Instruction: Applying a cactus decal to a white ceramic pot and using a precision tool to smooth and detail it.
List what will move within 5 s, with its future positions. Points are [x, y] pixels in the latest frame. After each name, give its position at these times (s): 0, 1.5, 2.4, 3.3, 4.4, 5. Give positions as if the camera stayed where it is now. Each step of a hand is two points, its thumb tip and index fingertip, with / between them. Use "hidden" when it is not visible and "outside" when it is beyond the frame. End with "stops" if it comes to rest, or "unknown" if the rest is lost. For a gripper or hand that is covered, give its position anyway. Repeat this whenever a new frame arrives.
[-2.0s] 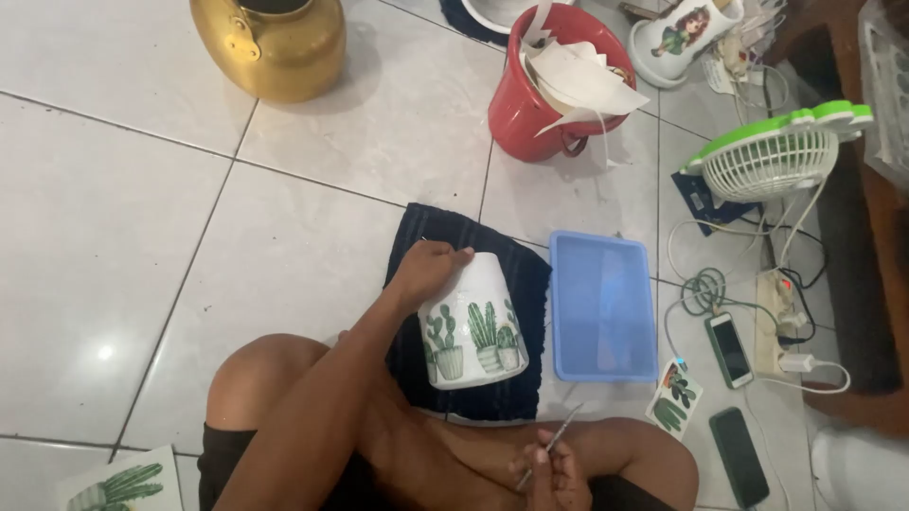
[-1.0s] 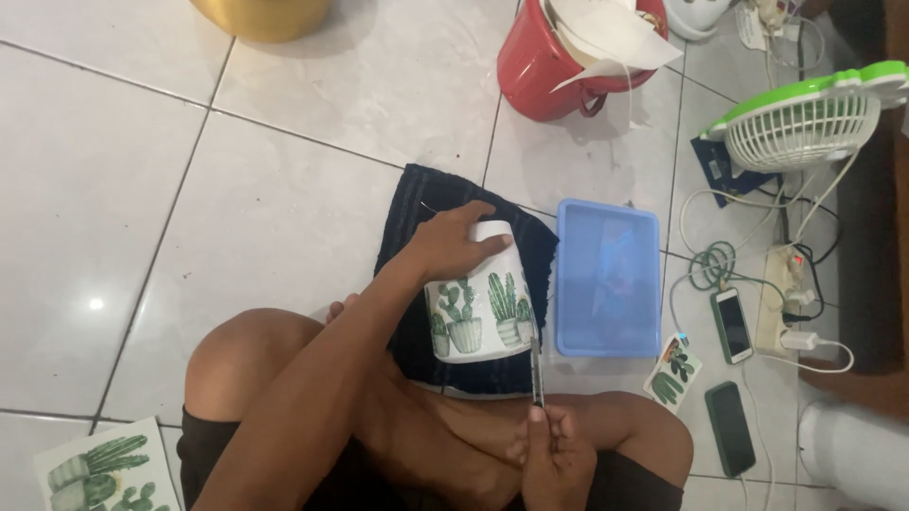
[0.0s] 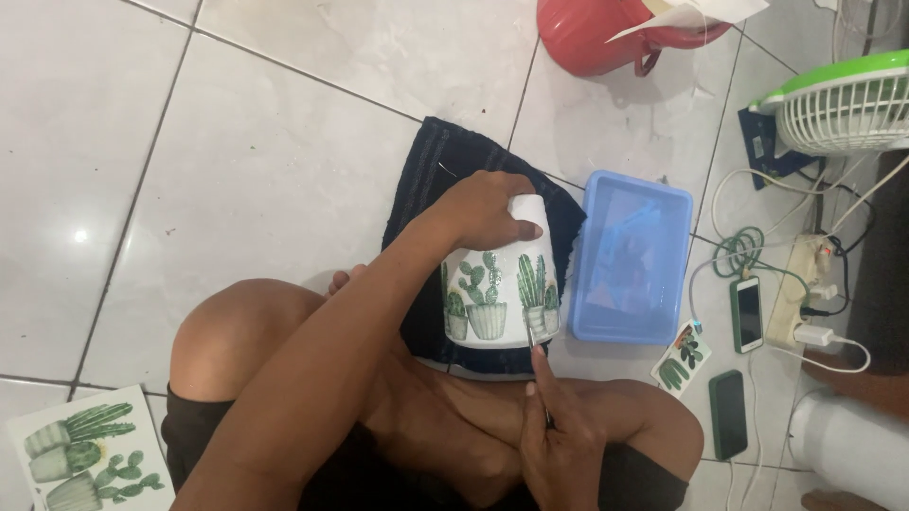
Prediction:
white ceramic pot with cactus decals: [500, 274] [500, 274] [498, 274] [500, 274] [495, 238] [502, 253]
slim metal craft knife: [540, 365] [539, 367] [530, 366] [530, 362] outside outside
left hand: [538, 231]/[532, 189] [540, 233]/[534, 195] [540, 232]/[534, 187] [542, 232]/[535, 188] [491, 221]/[488, 200] unknown
right hand: [534, 390]/[539, 351] [541, 396]/[549, 354] [525, 386]/[536, 346] [526, 385]/[537, 344] outside outside

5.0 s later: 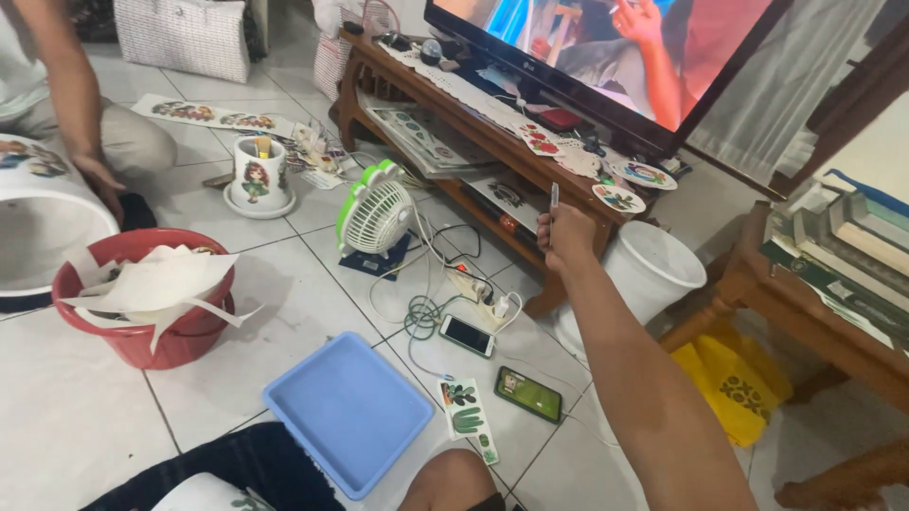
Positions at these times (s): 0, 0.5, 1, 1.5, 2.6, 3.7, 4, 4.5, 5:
slim metal craft knife: [552, 217] [407, 429] outside outside outside outside stops
right hand: [553, 211]/[547, 206] [402, 413]/[384, 409] outside outside outside outside outside stops

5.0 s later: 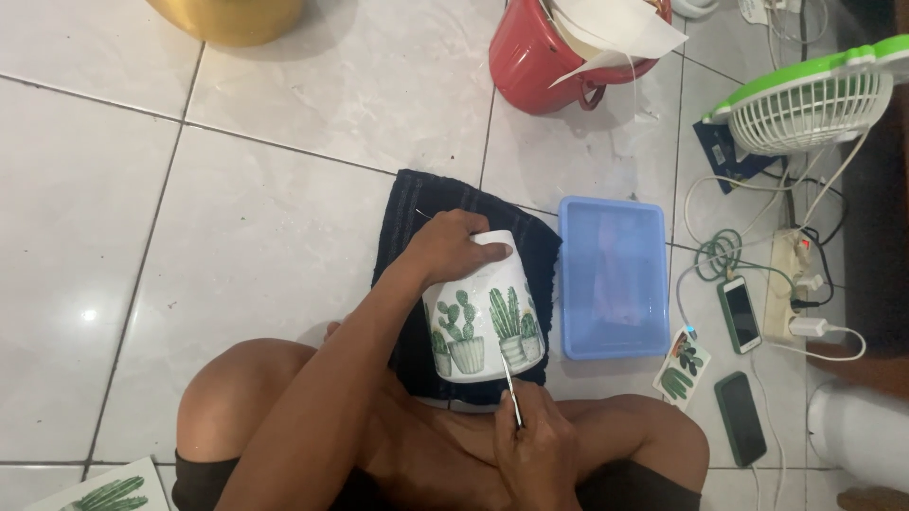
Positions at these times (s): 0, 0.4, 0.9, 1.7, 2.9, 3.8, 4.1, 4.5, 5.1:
slim metal craft knife: [513, 395] [512, 394] [512, 394] [511, 391] [514, 394] [526, 400] [530, 400] [534, 405] [538, 404]
right hand: [511, 396]/[508, 400] [510, 396]/[507, 396] [511, 395]/[507, 394] [511, 393]/[506, 393] [512, 398]/[512, 410] [526, 409]/[523, 410] [528, 409]/[525, 399] [532, 411]/[530, 410] [539, 413]/[536, 401]

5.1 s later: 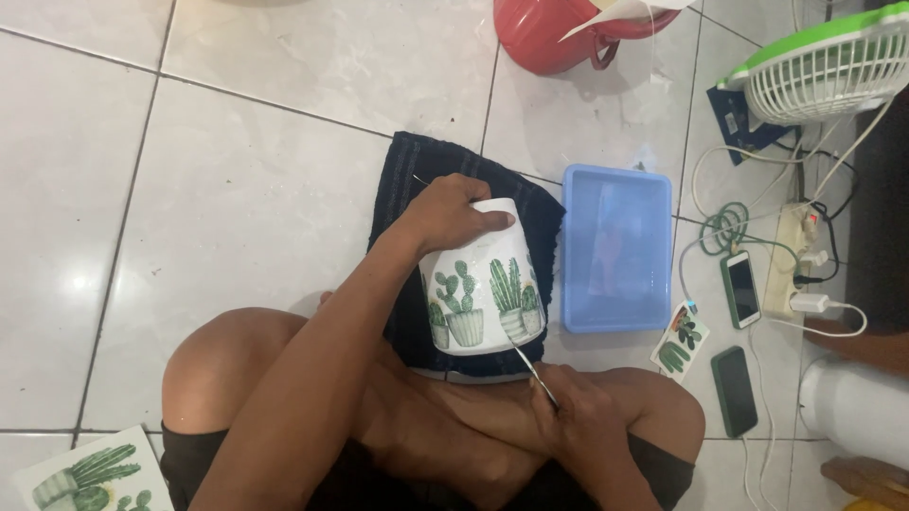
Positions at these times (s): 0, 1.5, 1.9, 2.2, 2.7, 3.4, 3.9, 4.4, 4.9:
white ceramic pot with cactus decals: [483, 277] [482, 276] [481, 277] [481, 277] [481, 277] [480, 277] [480, 276] [482, 278] [507, 295]
slim metal craft knife: [537, 376] [550, 388] [530, 374] [529, 375] [528, 384] [527, 392] [526, 393] [537, 405] [613, 410]
left hand: [510, 219]/[478, 227] [512, 219]/[481, 227] [511, 220]/[480, 227] [511, 220]/[478, 226] [511, 221]/[472, 223] [511, 220]/[478, 226] [511, 219]/[476, 226] [508, 195]/[460, 220] [430, 273]/[446, 273]
right hand: [538, 386]/[535, 374] [559, 400]/[564, 411] [527, 380]/[528, 358] [527, 382]/[528, 360] [529, 391]/[528, 369] [525, 396]/[527, 374] [524, 396]/[523, 375] [536, 420]/[543, 400] [610, 420]/[605, 407]

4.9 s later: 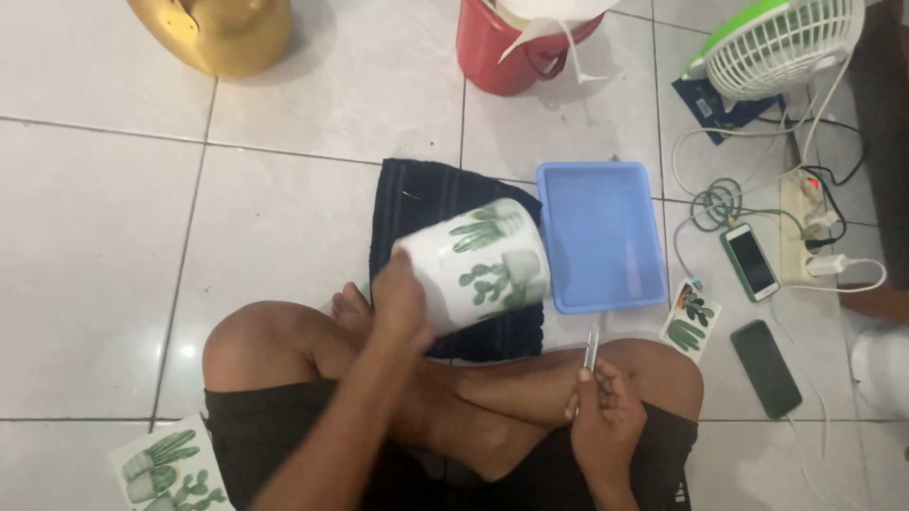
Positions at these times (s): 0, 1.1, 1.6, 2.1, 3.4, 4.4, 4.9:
white ceramic pot with cactus decals: [473, 265] [468, 284] [458, 286] [458, 274] [441, 262] stops
slim metal craft knife: [588, 362] [528, 360] [519, 355] [496, 362] [475, 259] stops
left hand: [401, 250]/[422, 256] [416, 188]/[432, 187] [457, 215]/[472, 225] [455, 159]/[470, 215] [459, 212]/[470, 208] [455, 220]/[470, 206] [456, 220]/[470, 205]
right hand: [585, 370]/[583, 361] [508, 335]/[524, 348] [496, 342]/[506, 354] [494, 333]/[490, 335] [478, 273]/[480, 257] [477, 268]/[473, 255] [477, 269]/[472, 255]

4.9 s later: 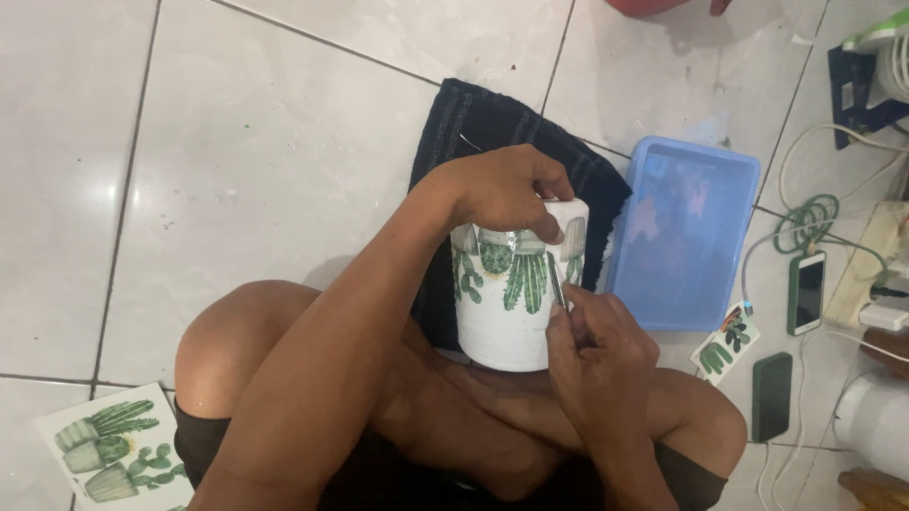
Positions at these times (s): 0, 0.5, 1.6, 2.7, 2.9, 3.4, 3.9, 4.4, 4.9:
slim metal craft knife: [558, 288] [588, 266] [582, 265] [582, 258] [585, 262] [567, 287] stops
right hand: [564, 309]/[565, 290] [619, 273]/[601, 261] [613, 264]/[593, 260] [615, 250]/[598, 251] [611, 258]/[601, 257] [580, 299]/[578, 290] [579, 295]/[580, 289] [581, 294]/[580, 291] [580, 304]/[578, 295]

